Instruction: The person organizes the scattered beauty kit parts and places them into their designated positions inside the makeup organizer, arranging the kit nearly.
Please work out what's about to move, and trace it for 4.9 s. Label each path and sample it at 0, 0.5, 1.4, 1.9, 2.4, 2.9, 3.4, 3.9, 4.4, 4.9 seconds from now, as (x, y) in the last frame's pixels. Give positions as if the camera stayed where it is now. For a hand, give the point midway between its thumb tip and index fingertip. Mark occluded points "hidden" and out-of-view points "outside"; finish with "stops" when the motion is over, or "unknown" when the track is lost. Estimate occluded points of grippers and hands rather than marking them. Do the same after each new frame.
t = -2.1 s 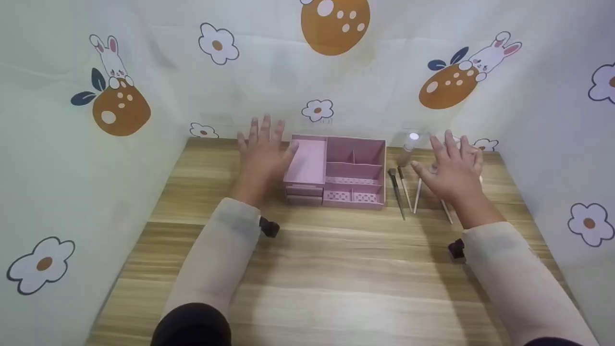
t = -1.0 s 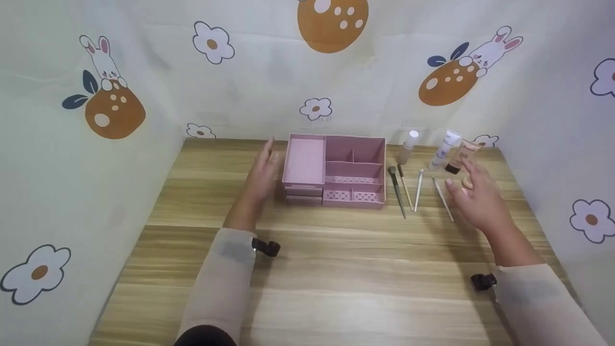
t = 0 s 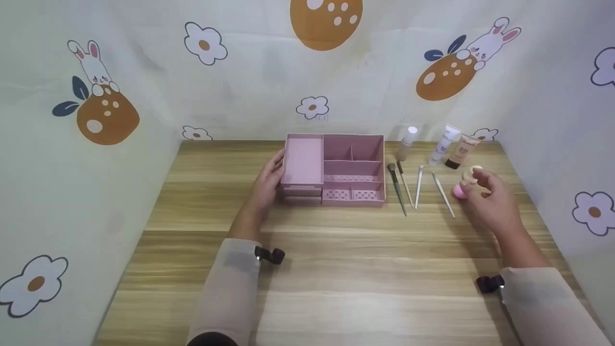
slim white makeup brush: (444, 195) (444, 195) (441, 197) (443, 198) (442, 189) (431, 179) (399, 173) (366, 164) (334, 156) (310, 150)
right hand: (464, 177) (442, 188) (435, 196) (435, 196) (435, 184) (426, 175) (393, 169) (360, 160) (329, 151) (306, 146)

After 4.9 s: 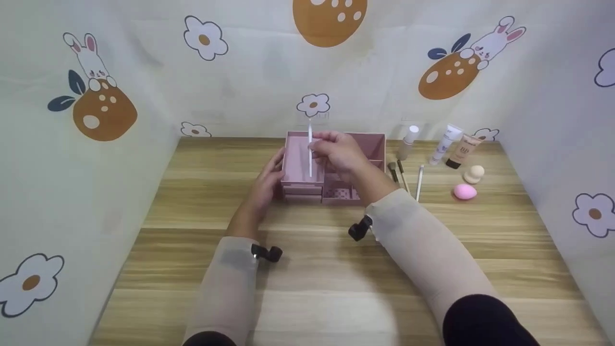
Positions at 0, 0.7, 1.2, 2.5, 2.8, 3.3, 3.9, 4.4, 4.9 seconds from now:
slim white makeup brush: (310, 148) (291, 153) (288, 157) stops
right hand: (306, 144) (288, 148) (284, 155) (321, 146) (361, 150) (409, 163) (422, 170) (416, 177) (413, 183)

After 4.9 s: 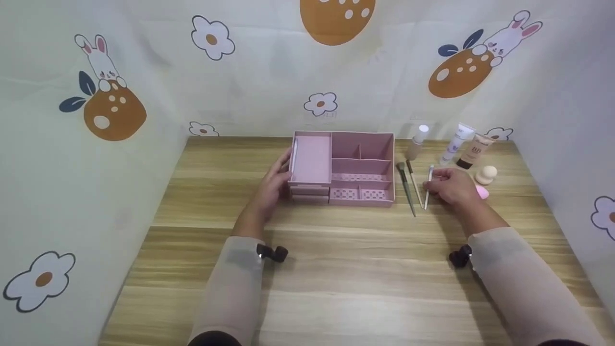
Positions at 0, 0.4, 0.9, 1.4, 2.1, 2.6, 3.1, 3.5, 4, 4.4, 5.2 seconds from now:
white makeup brush with pale tip: (429, 187) (429, 188) (429, 187) (428, 187) (430, 184) (429, 176) (422, 170) (408, 166) (381, 162) (356, 156) (307, 150)
right hand: (423, 183) (423, 186) (423, 187) (424, 188) (424, 184) (425, 173) (418, 165) (403, 163) (377, 159) (351, 153) (303, 146)

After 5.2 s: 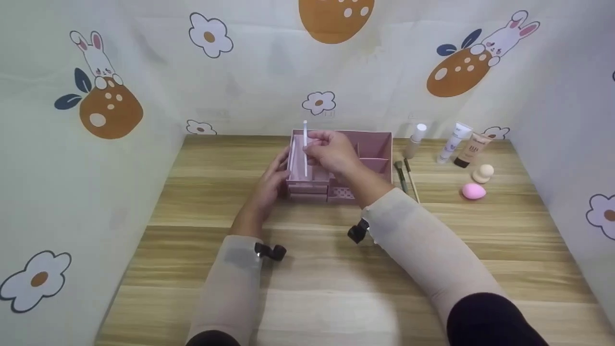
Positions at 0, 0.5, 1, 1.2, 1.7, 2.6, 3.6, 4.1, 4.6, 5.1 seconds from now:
white makeup brush with pale tip: (306, 149) (297, 154) stops
right hand: (301, 145) (293, 152) (293, 155) (294, 155) (295, 151) (337, 147) (401, 156) (415, 162) (415, 168) (409, 173)

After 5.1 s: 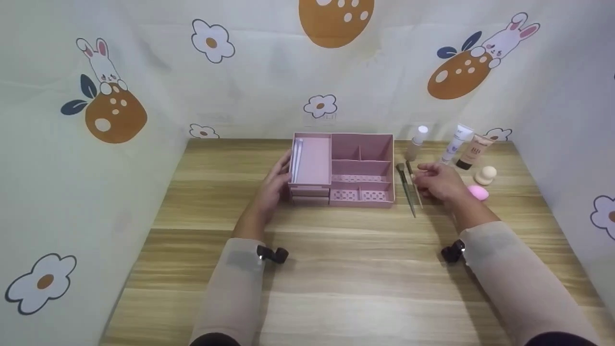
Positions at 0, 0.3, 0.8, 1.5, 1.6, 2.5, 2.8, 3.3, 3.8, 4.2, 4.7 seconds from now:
beige makeup brush with dark tip: (415, 185) (415, 185) (415, 185) (419, 183) (418, 182) (417, 173) (412, 173) (397, 172) (379, 171) (368, 169) (352, 166)
right hand: (411, 175) (410, 181) (410, 184) (413, 183) (414, 182) (412, 171) (407, 172) (394, 170) (375, 170) (365, 168) (347, 165)

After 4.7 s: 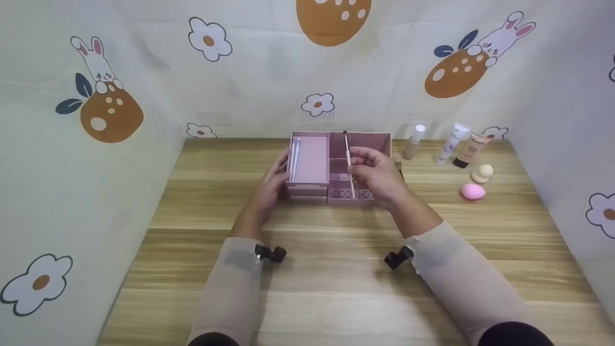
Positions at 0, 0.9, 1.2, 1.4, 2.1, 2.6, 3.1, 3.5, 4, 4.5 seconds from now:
beige makeup brush with dark tip: (350, 164) (314, 152) (306, 150) (302, 151) (299, 156) stops
right hand: (345, 163) (310, 150) (303, 146) (300, 147) (297, 154) (298, 158) (298, 154) (296, 151) (322, 151) (360, 160)

